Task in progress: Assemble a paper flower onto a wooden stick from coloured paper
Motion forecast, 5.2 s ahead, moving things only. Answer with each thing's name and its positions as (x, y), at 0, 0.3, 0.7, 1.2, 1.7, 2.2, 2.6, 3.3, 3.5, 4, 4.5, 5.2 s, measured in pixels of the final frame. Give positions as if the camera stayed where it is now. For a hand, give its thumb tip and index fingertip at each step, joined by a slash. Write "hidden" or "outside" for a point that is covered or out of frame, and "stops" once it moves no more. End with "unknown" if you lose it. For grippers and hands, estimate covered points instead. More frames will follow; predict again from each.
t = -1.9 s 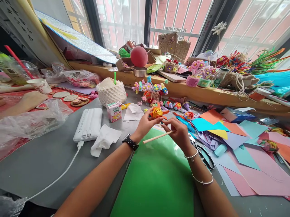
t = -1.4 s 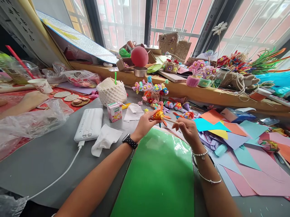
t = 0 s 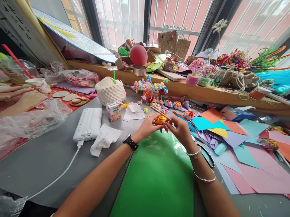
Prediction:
orange and yellow paper flower: (160, 120) (161, 120) (161, 120) (161, 120) (161, 119) (161, 120) (161, 120) (162, 119) (162, 119) (166, 115) (163, 118) (163, 120)
wooden stick: (161, 114) (161, 114) (162, 114) (162, 114) (163, 114) (155, 122) (154, 124) (156, 119) (160, 115) (173, 109) (165, 112) (163, 114)
left hand: (166, 126)/(164, 116) (166, 125)/(165, 117) (167, 126)/(165, 118) (166, 126)/(166, 120) (165, 126)/(164, 118) (165, 126)/(164, 117) (163, 126)/(162, 117) (165, 125)/(165, 116) (165, 124)/(164, 115) (155, 108)/(156, 108) (161, 114)/(164, 114) (163, 119)/(161, 110)
right hand: (165, 123)/(165, 123) (164, 123)/(165, 123) (165, 123)/(166, 120) (165, 124)/(166, 121) (165, 122)/(168, 120) (165, 125)/(164, 122) (163, 128)/(162, 124) (165, 125)/(165, 126) (165, 124)/(165, 124) (170, 120)/(171, 122) (167, 123)/(168, 124) (164, 123)/(167, 126)

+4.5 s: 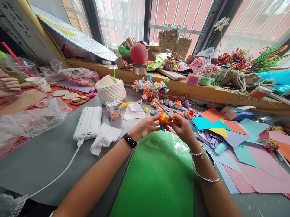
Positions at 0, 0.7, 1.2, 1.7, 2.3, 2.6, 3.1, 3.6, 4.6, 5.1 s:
wooden stick: (165, 112) (163, 113) (169, 109) (169, 108) (157, 117) (158, 116) (173, 122) (186, 127) hidden hidden
left hand: (161, 113)/(164, 113) (163, 118)/(161, 109) (164, 117)/(161, 107) (161, 115)/(164, 116) (164, 120)/(163, 118) (162, 119)/(163, 119) (155, 115)/(153, 108) (160, 124)/(162, 125) (160, 126)/(161, 127) (160, 126)/(161, 126)
right hand: (167, 122)/(168, 123) (165, 123)/(167, 125) (166, 121)/(168, 123) (176, 115)/(172, 115) (167, 122)/(166, 122) (166, 121)/(166, 123) (168, 120)/(168, 123) (164, 124)/(163, 126) (163, 125)/(168, 132) (162, 126)/(165, 127)

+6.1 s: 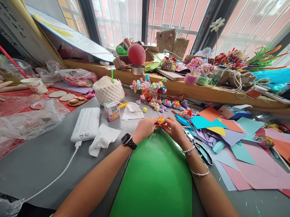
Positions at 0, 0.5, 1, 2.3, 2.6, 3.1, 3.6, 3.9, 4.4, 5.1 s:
orange and yellow paper flower: (160, 121) (161, 121) (161, 120) (163, 120) (167, 118) (161, 123) (160, 121) (160, 120) (161, 119) (160, 117)
wooden stick: (184, 126) (184, 126) (183, 125) hidden hidden (148, 129) (150, 125) (150, 121) (152, 117) (152, 117)
left hand: (156, 124)/(158, 125) (158, 124)/(159, 124) (158, 124)/(159, 124) (160, 125)/(159, 126) (159, 118)/(159, 115) (153, 108)/(161, 110) (158, 116)/(162, 110) (159, 115)/(163, 113) (159, 117)/(161, 111) (159, 117)/(160, 112)
right hand: (162, 126)/(161, 127) (162, 125)/(161, 127) (162, 124)/(161, 127) (161, 125)/(169, 129) (163, 124)/(172, 127) (161, 131)/(169, 132) (161, 129)/(168, 130) (161, 126)/(168, 128) (162, 122)/(168, 126) (163, 122)/(168, 125)

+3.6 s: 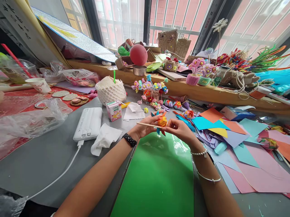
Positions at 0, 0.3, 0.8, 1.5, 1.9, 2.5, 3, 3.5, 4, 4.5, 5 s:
wooden stick: (151, 125) (152, 122) (153, 118) (154, 117) (154, 117) (152, 119) (152, 122) (152, 122) (152, 120) (152, 121) (152, 118)
right hand: (163, 129)/(170, 130) (163, 126)/(169, 128) (164, 122)/(169, 126) (165, 122)/(169, 126) (164, 123)/(169, 126) (164, 123)/(170, 126) (163, 124)/(170, 127) (163, 124)/(171, 126) (163, 123)/(171, 125) (163, 123)/(170, 125) (164, 121)/(170, 125)

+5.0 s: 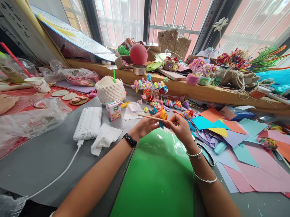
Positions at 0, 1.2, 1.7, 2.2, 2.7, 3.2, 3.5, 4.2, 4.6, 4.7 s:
wooden stick: (152, 118) (152, 121) (175, 112) (173, 108) (175, 108) (179, 106) (182, 105) (161, 114) (154, 121) (155, 120)
left hand: (160, 114)/(162, 108) (159, 115)/(163, 111) (160, 115)/(161, 107) (163, 116)/(162, 105) (166, 125)/(165, 106) (164, 123)/(165, 113) (164, 123)/(164, 114) (161, 119)/(157, 111) (164, 119)/(160, 114) (164, 118)/(160, 114)
right hand: (164, 121)/(170, 125) (163, 123)/(171, 125) (166, 123)/(171, 118) (165, 124)/(168, 113) (167, 123)/(169, 112) (172, 118)/(171, 111) (173, 117)/(172, 113) (166, 125)/(164, 119) (163, 127)/(161, 124) (164, 125)/(163, 124)

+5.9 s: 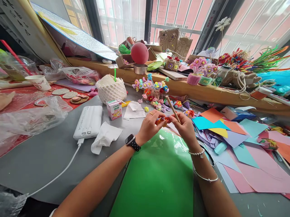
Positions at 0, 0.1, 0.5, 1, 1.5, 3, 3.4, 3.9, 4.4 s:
orange and yellow paper flower: (162, 121) (162, 121) (162, 122) (164, 125) (165, 129) (163, 138) stops
wooden stick: (174, 110) (174, 110) (172, 113) (169, 116) (176, 108) (165, 113) (164, 113) stops
left hand: (166, 120)/(165, 118) (166, 120)/(166, 118) (165, 121)/(165, 118) (164, 120)/(165, 120) (168, 122)/(166, 121) (166, 130)/(165, 128) stops
right hand: (170, 118)/(170, 118) (171, 118)/(170, 118) (168, 121)/(168, 119) (167, 121)/(167, 119) (169, 121)/(171, 119) (167, 128)/(167, 128) (165, 128)/(168, 128) (165, 128)/(170, 129) (166, 128)/(171, 129)

